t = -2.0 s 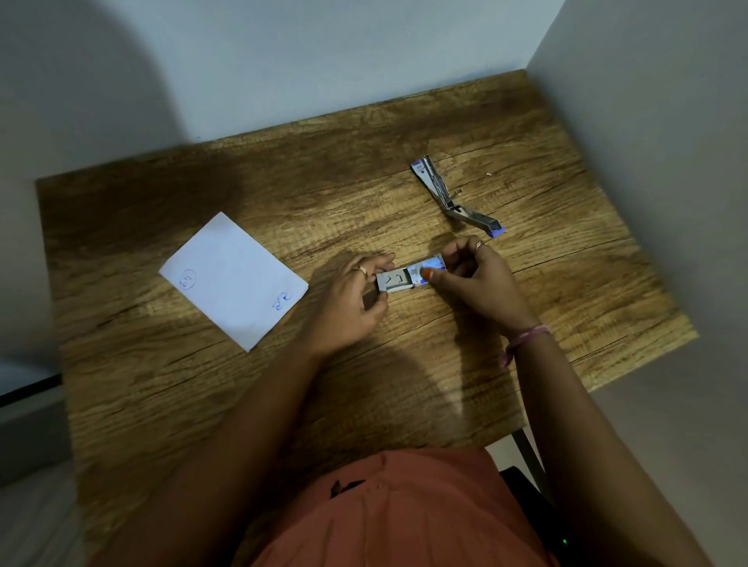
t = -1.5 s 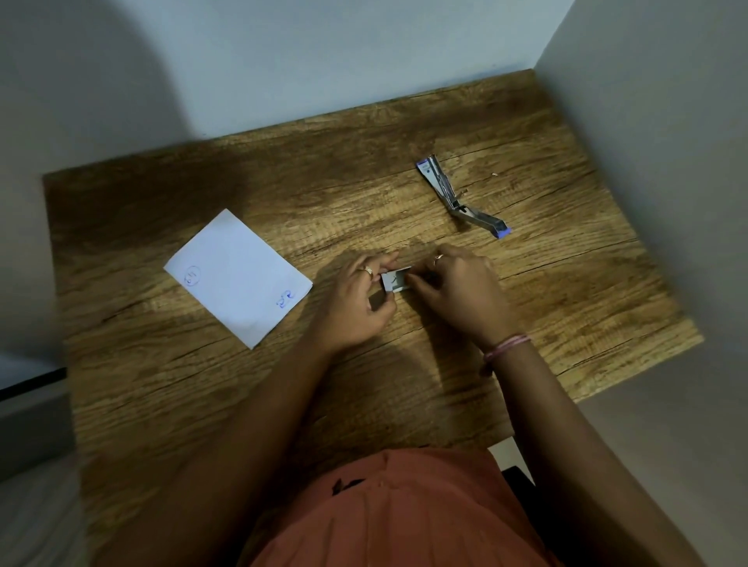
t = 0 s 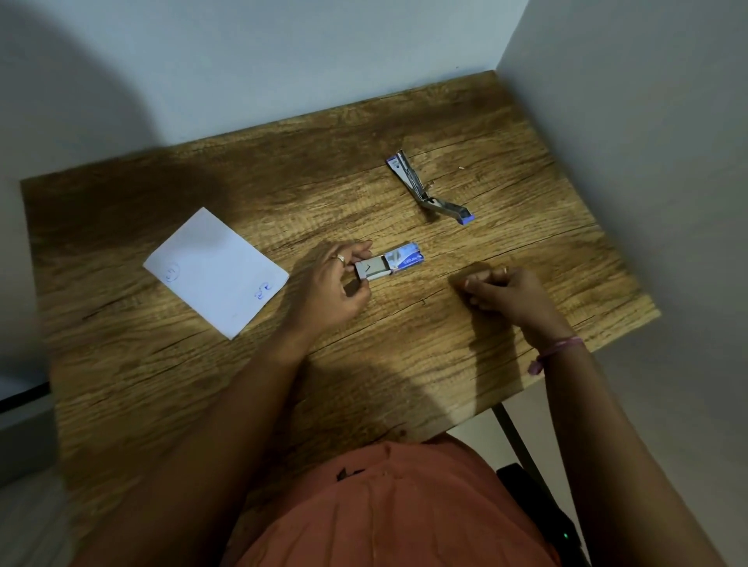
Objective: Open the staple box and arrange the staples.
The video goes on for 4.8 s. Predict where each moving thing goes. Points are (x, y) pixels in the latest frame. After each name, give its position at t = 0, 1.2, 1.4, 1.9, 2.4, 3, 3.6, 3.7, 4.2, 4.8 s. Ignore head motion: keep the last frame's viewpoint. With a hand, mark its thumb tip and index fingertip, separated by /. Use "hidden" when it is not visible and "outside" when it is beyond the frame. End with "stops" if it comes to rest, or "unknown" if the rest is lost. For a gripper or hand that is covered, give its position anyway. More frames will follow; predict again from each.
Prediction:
small blue and white staple box: (392, 261) (394, 259) (393, 260) (378, 268) (393, 259) (378, 257) (380, 257) (382, 258) (377, 259) (384, 255)
left hand: (365, 282)/(366, 242) (372, 279)/(372, 244) (371, 281)/(369, 246) (369, 283)/(368, 248) (375, 280)/(353, 251) (371, 275)/(356, 253) (367, 272)/(359, 252) (369, 274)/(360, 251) (371, 274)/(360, 251) (370, 273)/(362, 259)
right hand: (466, 285)/(463, 288) (469, 157)/(468, 157) (421, 205)/(419, 205) (381, 252)/(378, 254) (434, 268)/(424, 228) (405, 271)/(392, 244) (396, 261)/(388, 238) (396, 265)/(386, 248) (384, 258)/(384, 242) (394, 248)/(393, 240)

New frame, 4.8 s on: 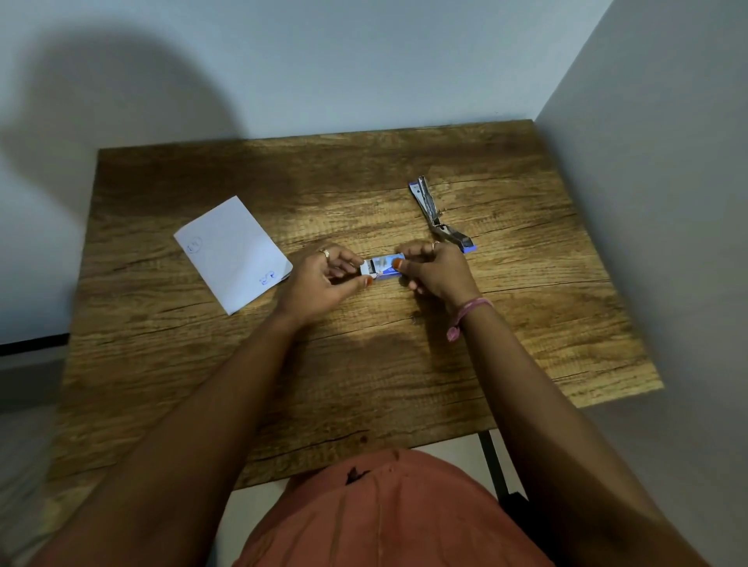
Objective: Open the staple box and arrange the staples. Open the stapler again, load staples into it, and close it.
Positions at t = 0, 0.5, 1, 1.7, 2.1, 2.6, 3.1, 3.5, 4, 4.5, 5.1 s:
small blue and white staple box: (385, 267) (385, 265) (386, 265) (380, 269) (379, 271) (351, 246) stops
metal stapler with blue tips: (436, 223) (436, 223) (436, 223) (436, 223) (436, 223) (436, 223) (436, 223) (436, 223) (438, 215) (425, 224) (416, 249)
small strip of staples: hidden hidden hidden hidden hidden hidden hidden (440, 309) (439, 302) (451, 279) (460, 266)
left hand: (369, 281)/(363, 266) (364, 273)/(362, 258) (363, 276)/(361, 266) (367, 282)/(360, 262) (365, 285)/(368, 266) (357, 265)/(343, 261) (380, 236)/(358, 229) (458, 220)/(439, 233) (447, 227)/(447, 225) (428, 230)/(436, 229) (415, 240)/(441, 249)
right hand: (397, 263)/(399, 255) (397, 263)/(399, 256) (396, 262)/(398, 257) (391, 271)/(395, 266) (383, 273)/(394, 264) (422, 328)/(418, 308) (416, 324)/(414, 315) (438, 310)/(440, 302) (438, 303)/(437, 292) (451, 286)/(451, 276) (467, 278)/(463, 259)

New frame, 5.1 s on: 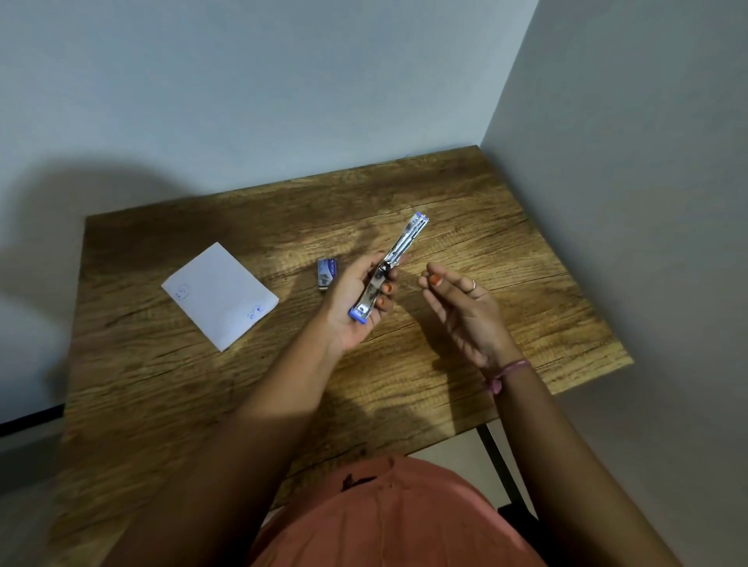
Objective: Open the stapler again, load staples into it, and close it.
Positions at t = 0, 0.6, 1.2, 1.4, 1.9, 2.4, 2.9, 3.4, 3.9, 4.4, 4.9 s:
metal stapler with blue tips: (387, 265) (394, 277) (400, 275) (399, 275) (394, 280) (400, 302) (406, 307) (413, 303) stops
small strip of staples: (427, 275) (424, 268) (423, 252) (419, 250) (410, 255) (414, 278) (423, 283) hidden hidden hidden hidden
left hand: (384, 257)/(409, 263) (396, 268)/(413, 270) (406, 261)/(414, 266) (407, 260)/(413, 267) (410, 256)/(417, 264) (408, 288)/(414, 292) (415, 293)/(425, 297) (426, 286)/(436, 289) (430, 286)/(439, 290) (432, 287)/(444, 296) (430, 285)/(442, 296)
right hand: (435, 285)/(428, 268) (433, 276)/(426, 260) (428, 259)/(447, 246) (425, 255)/(443, 246) (413, 259)/(425, 253) (421, 275)/(424, 271) (424, 286)/(434, 280) (473, 281)/(448, 275) (469, 282)/(445, 279) (474, 270)/(453, 272) (492, 262)/(474, 247)

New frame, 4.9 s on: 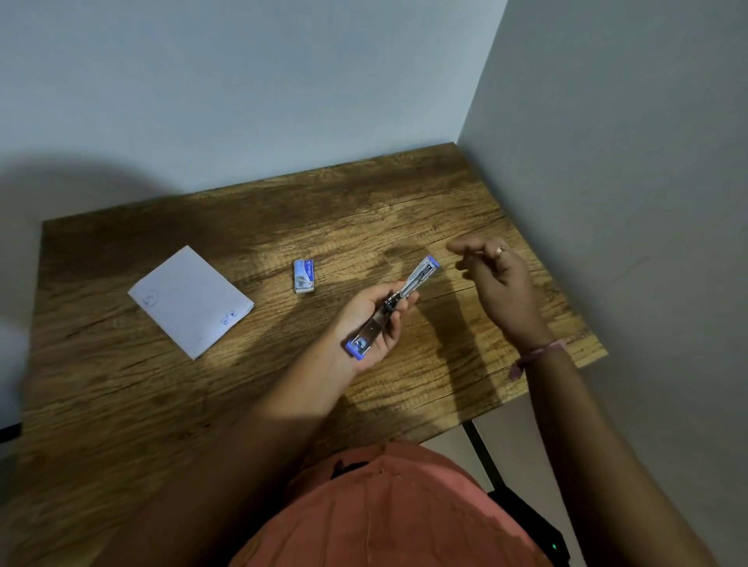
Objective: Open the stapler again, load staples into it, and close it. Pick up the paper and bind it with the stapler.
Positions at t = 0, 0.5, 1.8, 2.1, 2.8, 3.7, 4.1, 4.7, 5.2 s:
metal stapler with blue tips: (392, 304) (394, 311) (406, 299) (427, 302) (414, 295) (357, 277) (349, 281) (351, 274) (360, 284)
left hand: (406, 286)/(419, 296) (405, 294)/(421, 298) (400, 307)/(414, 306) (415, 316)/(420, 316) (418, 315)/(411, 309) (366, 309)/(361, 299) (336, 323)/(330, 306) (190, 320)/(185, 298) (174, 318)/(150, 301)
right hand: (468, 260)/(450, 245) (396, 313)/(434, 254) (387, 320)/(405, 278) (440, 276)/(399, 289) (431, 256)/(396, 265) (357, 276)/(336, 277) (343, 279)/(343, 286) (340, 280)/(366, 266) (229, 304)/(243, 292)

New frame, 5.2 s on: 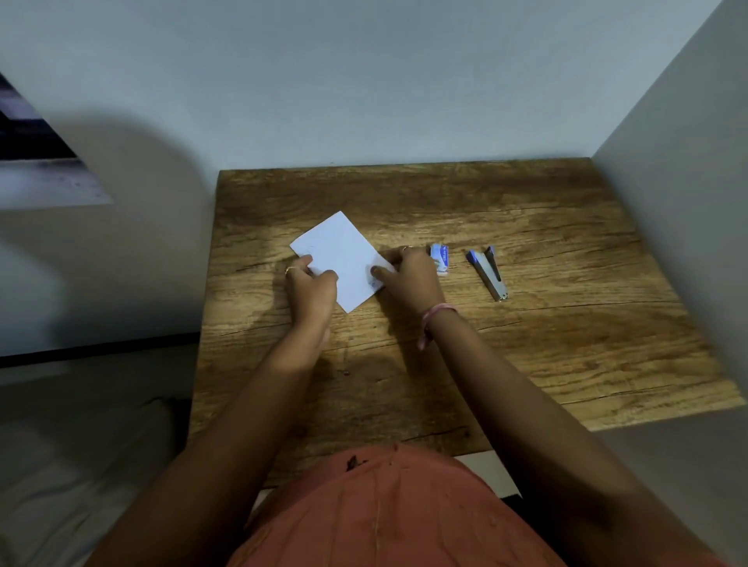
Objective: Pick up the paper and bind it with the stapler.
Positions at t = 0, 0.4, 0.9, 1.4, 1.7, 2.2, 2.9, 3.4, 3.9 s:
metal stapler with blue tips: (490, 272) (490, 272) (490, 272) (490, 272) (490, 272) (490, 272) (490, 272) (499, 266) (561, 237)
folded white paper with blue writing: (344, 260) (369, 246) (458, 237) (483, 240) (494, 216) (504, 183) (478, 194) (482, 175) (537, 167)
left hand: (329, 274)/(308, 254) (352, 261)/(328, 254) (427, 234)/(419, 216) (451, 237)/(465, 193) (462, 228)/(460, 176) (489, 236)/(491, 203) (469, 229)/(462, 207) (475, 217)/(463, 192) (519, 215)/(517, 177)
right hand: (375, 271)/(383, 263) (397, 274)/(401, 271) (491, 211)/(489, 214) (523, 208)/(519, 209) (541, 200)/(542, 190) (551, 191)/(551, 186) (544, 211)/(542, 208) (494, 263)/(486, 262) (570, 225)/(544, 220)

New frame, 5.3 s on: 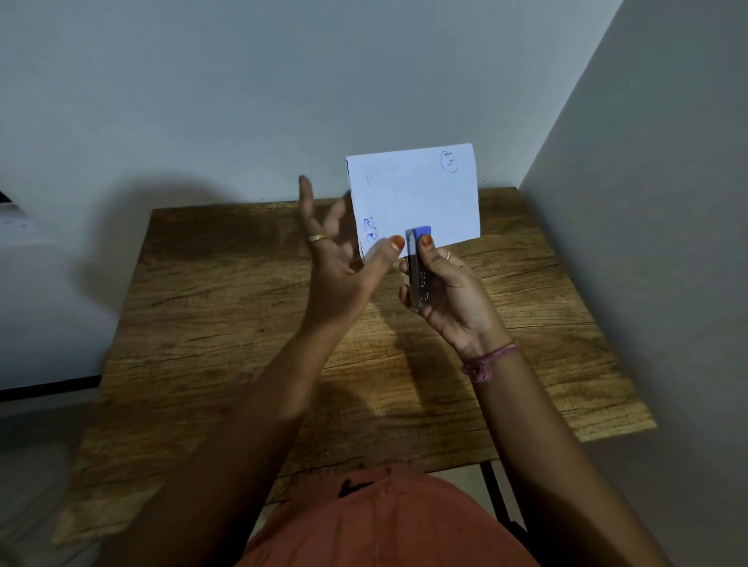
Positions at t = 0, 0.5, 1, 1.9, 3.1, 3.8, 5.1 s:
metal stapler with blue tips: (418, 267) (409, 254) (396, 253) (398, 239) (424, 259) (404, 276) (399, 266)
folded white paper with blue writing: (415, 199) (405, 190) (401, 188) (375, 177) (385, 153) (383, 158) (388, 164)
left hand: (393, 242)/(319, 179) (429, 237)/(413, 216) (409, 230)/(409, 215) (418, 232)/(408, 210) (376, 201)/(386, 187) (363, 185)/(371, 187) (414, 240)/(414, 228)
right hand: (419, 243)/(421, 255) (405, 239)/(393, 231) (394, 233)/(388, 230) (406, 228)/(400, 230) (441, 222)/(424, 221) (419, 238)/(409, 247) (403, 243)/(398, 236)

